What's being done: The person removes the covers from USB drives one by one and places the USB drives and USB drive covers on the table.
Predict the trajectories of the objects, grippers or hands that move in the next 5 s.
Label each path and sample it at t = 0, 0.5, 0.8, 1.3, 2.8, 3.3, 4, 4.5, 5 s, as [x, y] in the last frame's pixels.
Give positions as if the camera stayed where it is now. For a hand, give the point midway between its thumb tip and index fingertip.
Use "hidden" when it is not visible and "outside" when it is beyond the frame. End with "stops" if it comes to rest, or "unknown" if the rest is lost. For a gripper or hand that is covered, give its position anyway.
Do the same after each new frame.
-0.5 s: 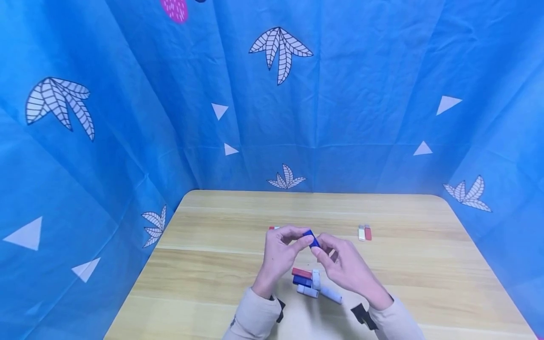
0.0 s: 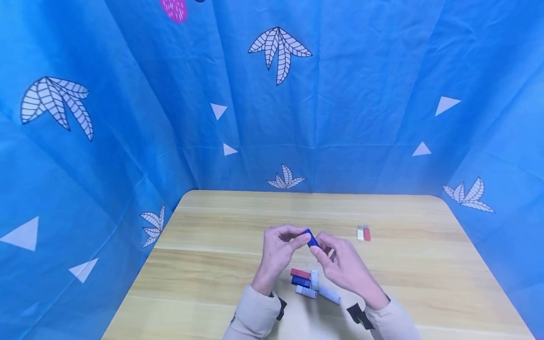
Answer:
blue USB drive: [313, 242] [334, 241] [354, 211] [356, 221] [354, 231] stops
blue USB cap: [307, 232] [243, 199] [253, 211] [266, 220] [276, 230] [282, 228] [286, 223] [284, 228] [284, 229]
left hand: [306, 233] [242, 201] [252, 211] [263, 220] [275, 232] [277, 232] [284, 226] [282, 231] [282, 231]
right hand: [312, 254] [331, 255] [350, 224] [351, 231] [350, 240] stops

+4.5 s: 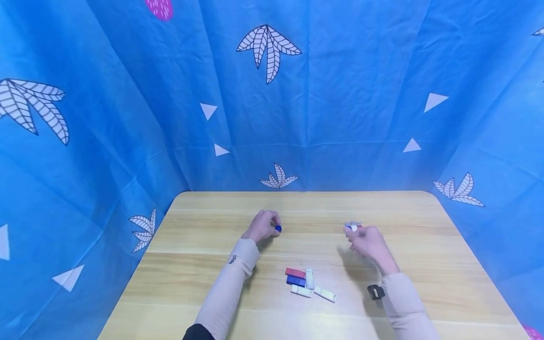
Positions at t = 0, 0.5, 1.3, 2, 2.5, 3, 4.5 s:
white USB drive: [326, 295] [326, 295] [326, 295] [326, 295] [326, 295] hidden [320, 242]
white USB cap: [317, 290] [317, 290] [317, 290] [317, 290] [317, 290] [317, 290] [314, 231]
left hand: [276, 231] [276, 232] [273, 232] [243, 238] [234, 260] [240, 260] [294, 240]
right hand: [345, 237] [346, 237] [357, 233] [336, 249] [323, 277] [319, 294] [313, 236]

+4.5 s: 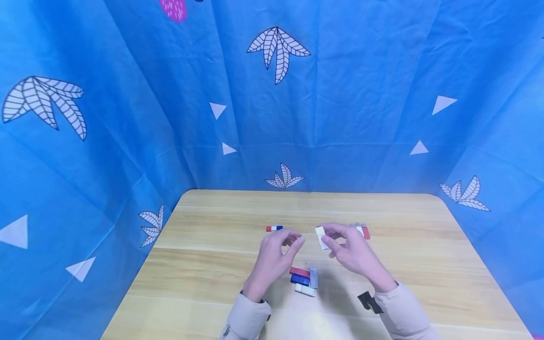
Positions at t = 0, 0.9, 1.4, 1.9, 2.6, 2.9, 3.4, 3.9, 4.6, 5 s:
white USB drive: [325, 242] [316, 247] [336, 236] [345, 213] [347, 209] [346, 218] [344, 231] stops
white USB cap: [320, 230] [307, 238] [261, 216] [269, 222] [274, 227] [274, 230] hidden hidden hidden hidden
left hand: [300, 239] [311, 241] [262, 216] [270, 222] [274, 228] [276, 231] [273, 229] [274, 228] [275, 227] [280, 223]
right hand: [318, 235] [308, 249] [333, 241] [344, 217] [345, 213] [344, 221] [343, 235] [345, 236] [347, 232] [346, 229]

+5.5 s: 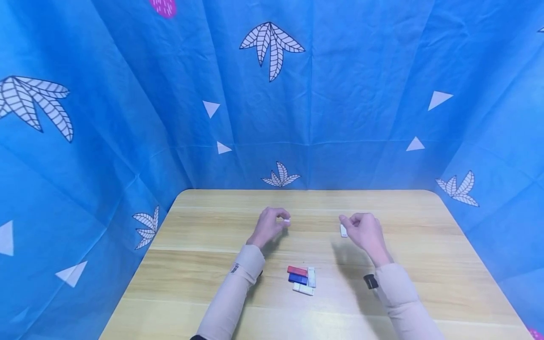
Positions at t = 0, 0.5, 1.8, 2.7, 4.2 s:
white USB drive: [305, 289] [305, 289] [305, 289] [301, 289] [305, 250]
white USB cap: [296, 286] [296, 286] [296, 286] [295, 287] [299, 244]
left hand: [286, 221] [286, 226] [273, 223] [242, 254] [260, 250]
right hand: [341, 224] [339, 229] [328, 233] [299, 286] [299, 253]

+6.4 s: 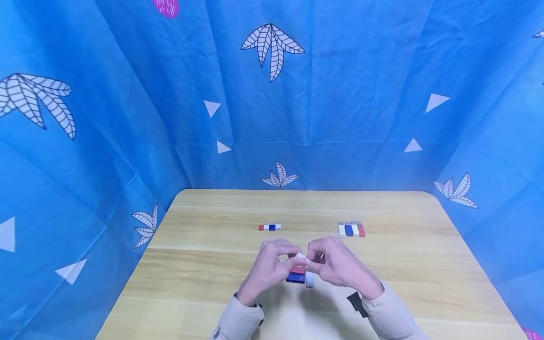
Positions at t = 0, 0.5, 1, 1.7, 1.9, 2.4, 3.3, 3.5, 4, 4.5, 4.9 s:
white USB drive: [307, 261] [341, 235] [340, 210] [333, 226] [334, 230] stops
white USB cap: [300, 256] [248, 221] [259, 221] [264, 220] [263, 221] [268, 222] [284, 219] [286, 220] [284, 226] stops
left hand: [304, 263] [246, 222] [259, 222] [262, 221] [262, 223] [266, 224] [282, 221] [284, 222] [282, 229] [278, 222] [255, 220]
right hand: [304, 268] [337, 245] [339, 214] [332, 234] [333, 236] [336, 237] [339, 224] [338, 222] [337, 223] [333, 225] [317, 233]

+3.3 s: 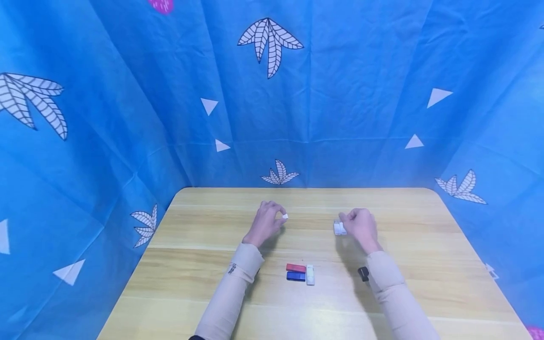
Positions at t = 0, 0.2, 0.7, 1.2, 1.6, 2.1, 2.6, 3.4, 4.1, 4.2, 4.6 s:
blue USB drive: [296, 276] [296, 276] [296, 276] [296, 276] [296, 276] [296, 276] [296, 276] [289, 279] [303, 240] [305, 236] [307, 226]
left hand: [282, 218] [284, 220] [282, 227] [278, 220] [256, 218] [239, 244] [241, 253] [244, 257] [253, 247] [257, 245] [276, 232]
right hand: [339, 221] [339, 219] [338, 220] [334, 221] [318, 230] [298, 254] [292, 279] [290, 280] [300, 246] [302, 242] [304, 229]

